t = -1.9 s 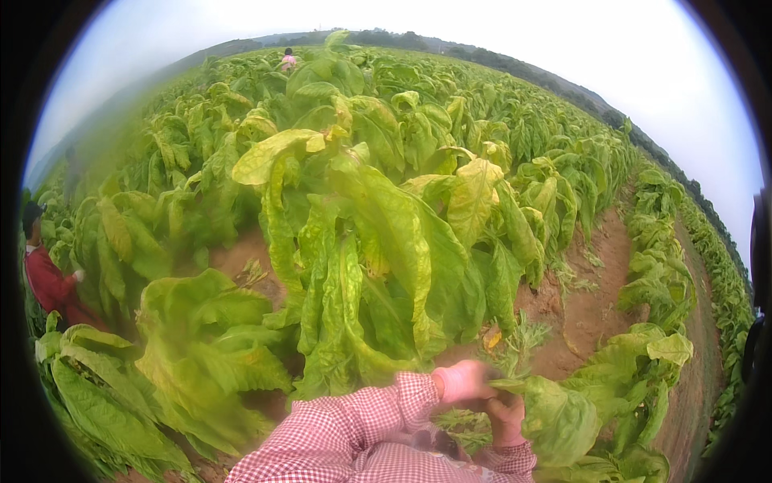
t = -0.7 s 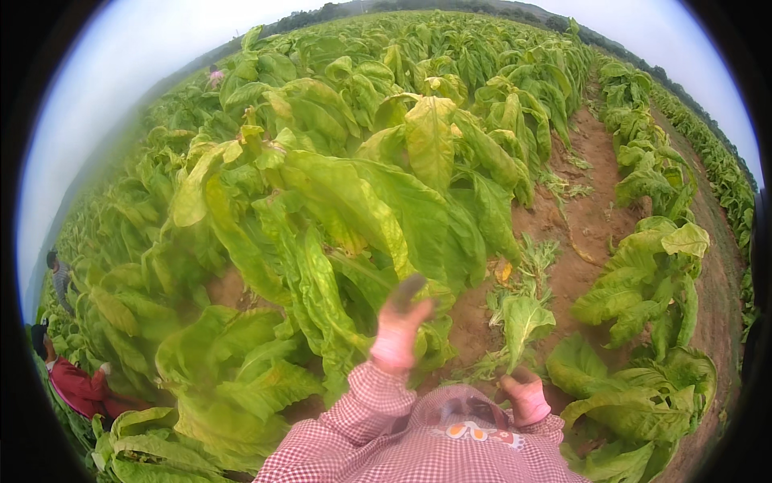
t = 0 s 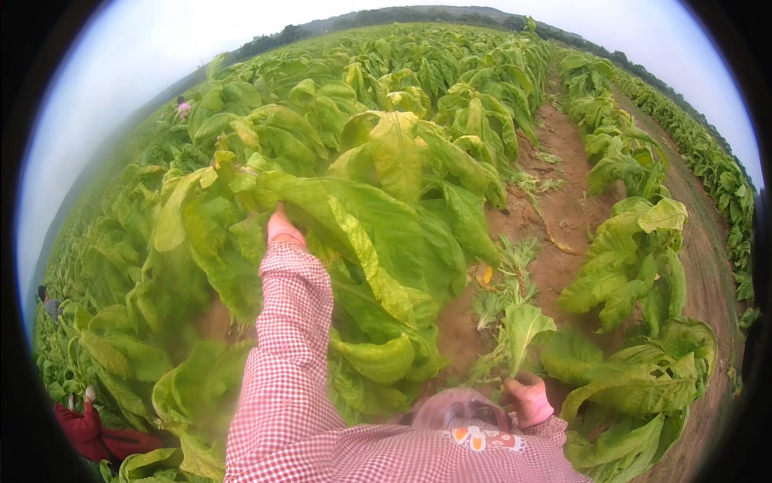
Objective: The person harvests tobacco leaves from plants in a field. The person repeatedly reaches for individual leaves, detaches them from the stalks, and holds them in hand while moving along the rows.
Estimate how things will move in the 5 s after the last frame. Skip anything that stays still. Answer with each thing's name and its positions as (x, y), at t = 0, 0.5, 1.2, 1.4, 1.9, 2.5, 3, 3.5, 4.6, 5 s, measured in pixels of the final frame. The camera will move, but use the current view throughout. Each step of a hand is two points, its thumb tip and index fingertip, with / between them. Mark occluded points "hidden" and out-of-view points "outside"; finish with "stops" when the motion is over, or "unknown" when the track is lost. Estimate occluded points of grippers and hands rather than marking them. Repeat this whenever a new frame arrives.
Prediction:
small green tobacco leaf: (523, 330) (517, 340) (509, 337) (514, 340) (515, 342) (501, 346) (510, 351) (502, 343) (510, 340) (529, 311)
green tobacco leaf with a pale tip: hidden hidden (300, 164) (342, 152) (327, 172) (337, 175) (336, 178) (297, 140) (421, 242) (507, 319)
left hand: (281, 205)/(293, 204) (298, 198)/(310, 192) (299, 201)/(309, 195) (299, 194)/(308, 187) (283, 203)/(290, 195) (215, 189)/(222, 193) (236, 187)/(229, 187) (232, 198)/(225, 194) (245, 278)/(195, 256) (518, 400)/(535, 396)
right hand: (509, 383)/(506, 381) (502, 387)/(501, 390) (494, 382)/(492, 382) (497, 383)/(495, 384) (502, 380)/(501, 386) (488, 384)/(487, 385) (486, 383)/(484, 384) (474, 374)/(475, 374) (482, 381)/(480, 378) (515, 405)/(512, 385)

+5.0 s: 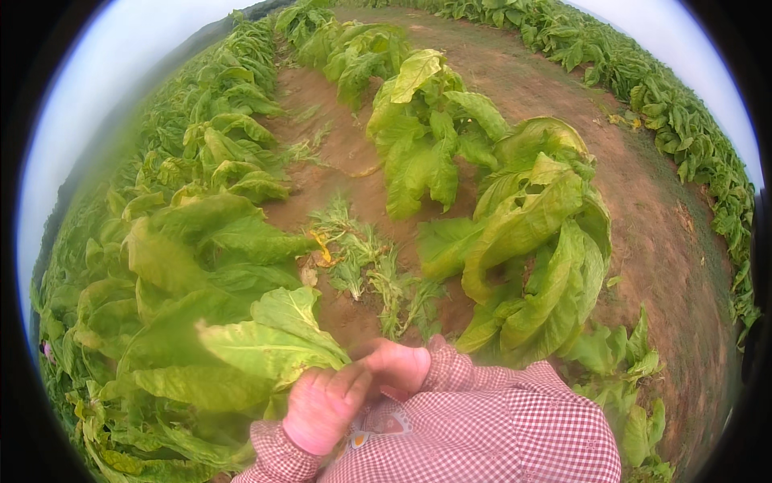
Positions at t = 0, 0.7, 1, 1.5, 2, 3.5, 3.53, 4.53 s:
small green tobacco leaf: (293, 312) (343, 265) (457, 145) (636, 169) hidden hidden hidden hidden
green tobacco leaf with a pale tip: (265, 350) (326, 309) (410, 207) (611, 100) hidden hidden hidden hidden
broad green tobacco leaf with a yellow edge: hidden (543, 129) (543, 129) (543, 129) (527, 153) (523, 154) (523, 155) (545, 158)
left hand: (352, 392)/(363, 376) (426, 374)/(431, 357) (412, 335)/(415, 309) (412, 316)/(417, 296) (407, 307)/(411, 292) (407, 308)/(407, 297) (406, 305)/(406, 296) (363, 237)/(366, 231)
right hand: (367, 388)/(348, 375) (387, 346)/(378, 348) (500, 230)/(482, 223) (584, 150)/(587, 150) (552, 162)/(560, 161) (545, 165)/(552, 159) (545, 167)/(552, 161) (553, 179)/(568, 176)

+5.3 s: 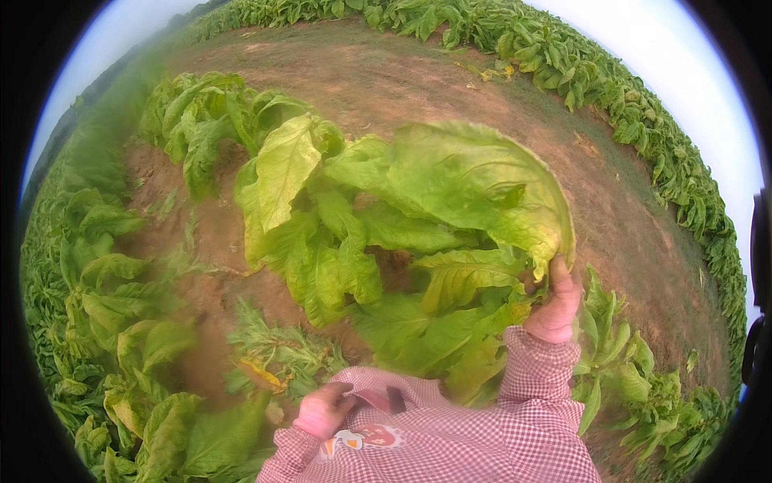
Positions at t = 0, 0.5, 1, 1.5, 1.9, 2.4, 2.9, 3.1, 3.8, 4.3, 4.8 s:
broad green tobacco leaf with a yellow edge: (489, 187) (589, 130) (510, 181) (510, 181) (510, 181) (510, 181) (510, 181) (510, 181) hidden hidden hidden
long yellow-green tobacco leaf: (519, 295) (519, 295) (519, 295) (516, 303) (526, 322) (484, 372) (565, 343) (583, 341) (633, 138) (460, 123) hidden
left hand: (353, 403)/(349, 387) (345, 386)/(340, 374) (347, 383)/(341, 369) (351, 389)/(345, 376) (352, 389)/(346, 376) (351, 396)/(348, 383) (368, 405)/(366, 391) (373, 412)/(370, 397) (348, 425)/(340, 405) (341, 424)/(324, 411) (347, 440)/(338, 430)
right hand: (560, 252)/(554, 243) (634, 194)/(653, 199) (553, 271)/(540, 272) (536, 272)/(524, 274) (534, 286)/(528, 285) (493, 343)/(508, 336) (639, 329)/(618, 322) (688, 316)/(672, 306) (724, 142)/(725, 123) (454, 180)/(456, 163) (354, 320)/(351, 309)

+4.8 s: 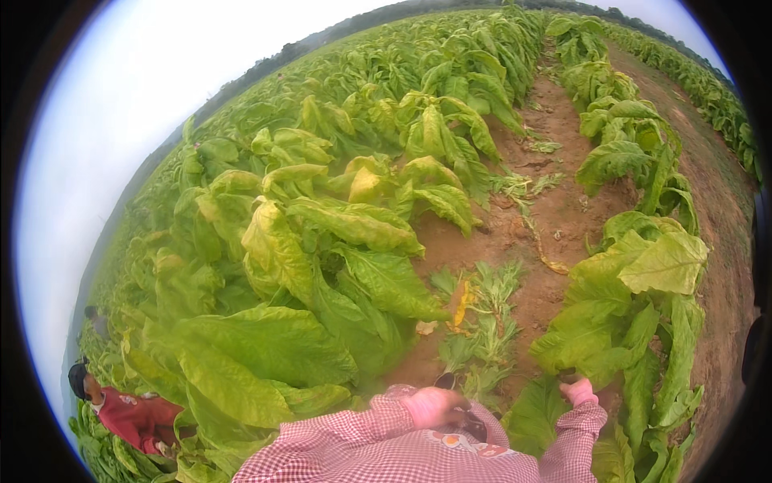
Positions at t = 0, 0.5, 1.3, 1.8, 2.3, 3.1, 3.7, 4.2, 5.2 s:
long yellow-green tobacco leaf: hidden hidden hidden hidden hidden (524, 181) (481, 159) (478, 165) (495, 175)
left hand: (460, 419)/(466, 408) (446, 377)/(453, 370) (269, 180)/(256, 174) (261, 203)/(265, 196) (299, 192)/(294, 188) (294, 171)/(282, 171) (250, 214)/(250, 220) (255, 203)/(254, 208) (258, 205)/(252, 215)
right hand: (561, 387)/(567, 380) (556, 374)/(560, 371) (517, 347)/(527, 347) (521, 337)/(530, 339) (512, 242)/(516, 242) (511, 198)/(509, 201) (477, 179)/(476, 184) (470, 180)/(470, 186) (484, 188)/(483, 195)

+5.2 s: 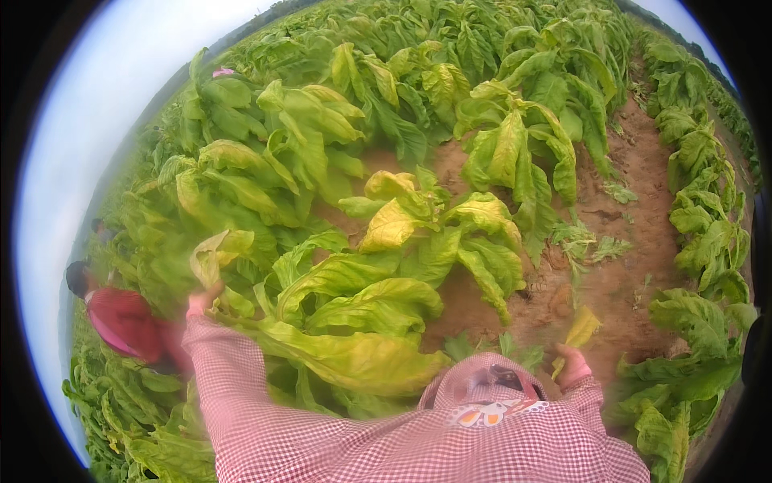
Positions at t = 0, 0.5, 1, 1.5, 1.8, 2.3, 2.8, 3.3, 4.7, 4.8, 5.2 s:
long yellow-green tobacco leaf: (581, 330) (571, 327) (587, 300) (469, 301) (499, 307) (442, 319) (427, 322) (435, 315) hidden hidden hidden
broad yellow tobacco leaf: (390, 227) (390, 227) (390, 227) (390, 227) (390, 227) (390, 227) (389, 255) (392, 258) (467, 239) (472, 243) (466, 264)
narrow yellow tobacco leaf: (390, 185) (390, 185) (390, 185) (390, 185) (390, 185) (390, 185) (390, 185) (390, 185) (442, 204) (438, 206) (419, 230)
left hand: (220, 281)/(217, 283) (205, 283)/(204, 281) (200, 278)/(179, 268) (529, 327)/(527, 283) (507, 322)/(487, 301) (451, 335)/(429, 329) (440, 335)/(417, 339) (447, 330)/(424, 330) (457, 308)/(440, 260) (465, 305)/(443, 259) (471, 303)/(444, 254)
right hand: (558, 344)/(552, 344) (548, 344)/(542, 344) (564, 319)/(559, 322) (549, 328)/(535, 321) (520, 284)/(502, 286) (436, 245)/(437, 252) (424, 255)/(428, 253) (422, 241)/(429, 249) (466, 244)/(465, 238) (475, 244)/(468, 241) (476, 257)/(455, 254)

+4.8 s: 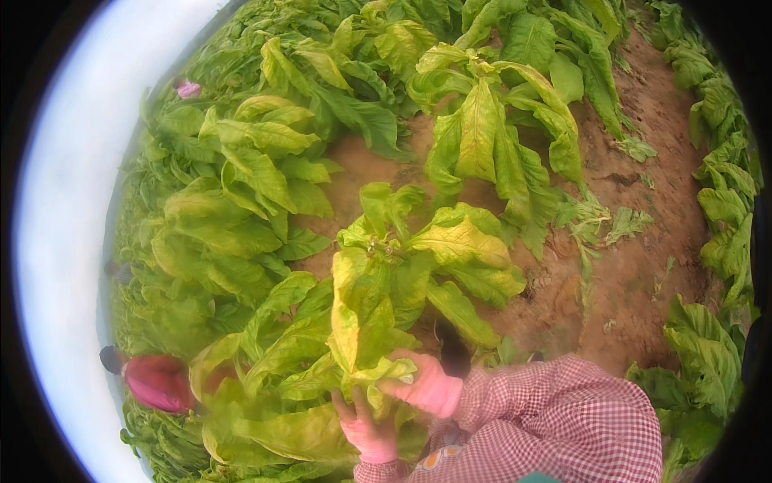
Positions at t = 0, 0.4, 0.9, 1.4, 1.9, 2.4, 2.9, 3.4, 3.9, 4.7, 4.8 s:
long yellow-green tobacco leaf: hidden hidden (363, 388) (371, 375) (389, 390) (391, 424) (349, 406) (346, 383) (349, 385) (376, 367) (382, 365)
broad yellow tobacco leaf: (376, 380) (359, 419) (356, 372) (365, 353) (395, 378) (393, 428) (328, 394) (326, 362) (327, 365) (362, 366) (369, 366)
narrow yellow tobacco leaf: (346, 314) (307, 381) (356, 374) (366, 362) (433, 357) (393, 418) (387, 387) (376, 370) (381, 361) (429, 357) (434, 358)
mottled yellow tobacco leaf: (462, 244) (462, 244) (467, 228) (488, 288) (467, 280) (391, 400) (364, 401) (364, 388) (368, 392) (389, 365) (395, 362)
narrow green tobacco leaf: (358, 296) (358, 296) (358, 296) (358, 296) (358, 296) (358, 296) (358, 296) (382, 290) (378, 232) (437, 227) (451, 229)
left hand: (395, 412)/(353, 387) (382, 434)/(325, 423) (393, 415)/(379, 401) (400, 398)/(380, 389) (419, 402)/(396, 383) (430, 439)/(403, 412) (378, 419)/(363, 401) (367, 401)/(352, 384) (369, 402)/(358, 384) (405, 403)/(390, 374) (410, 404)/(397, 374)
right hand: (381, 382)/(384, 360) (361, 426)/(352, 402) (409, 239)/(413, 229) (451, 293)/(456, 290) (476, 286)/(479, 278) (425, 425)/(411, 411) (400, 298)/(408, 289) (402, 296)/(411, 299) (392, 233)/(404, 226) (472, 267)/(480, 249) (481, 268)/(488, 249)

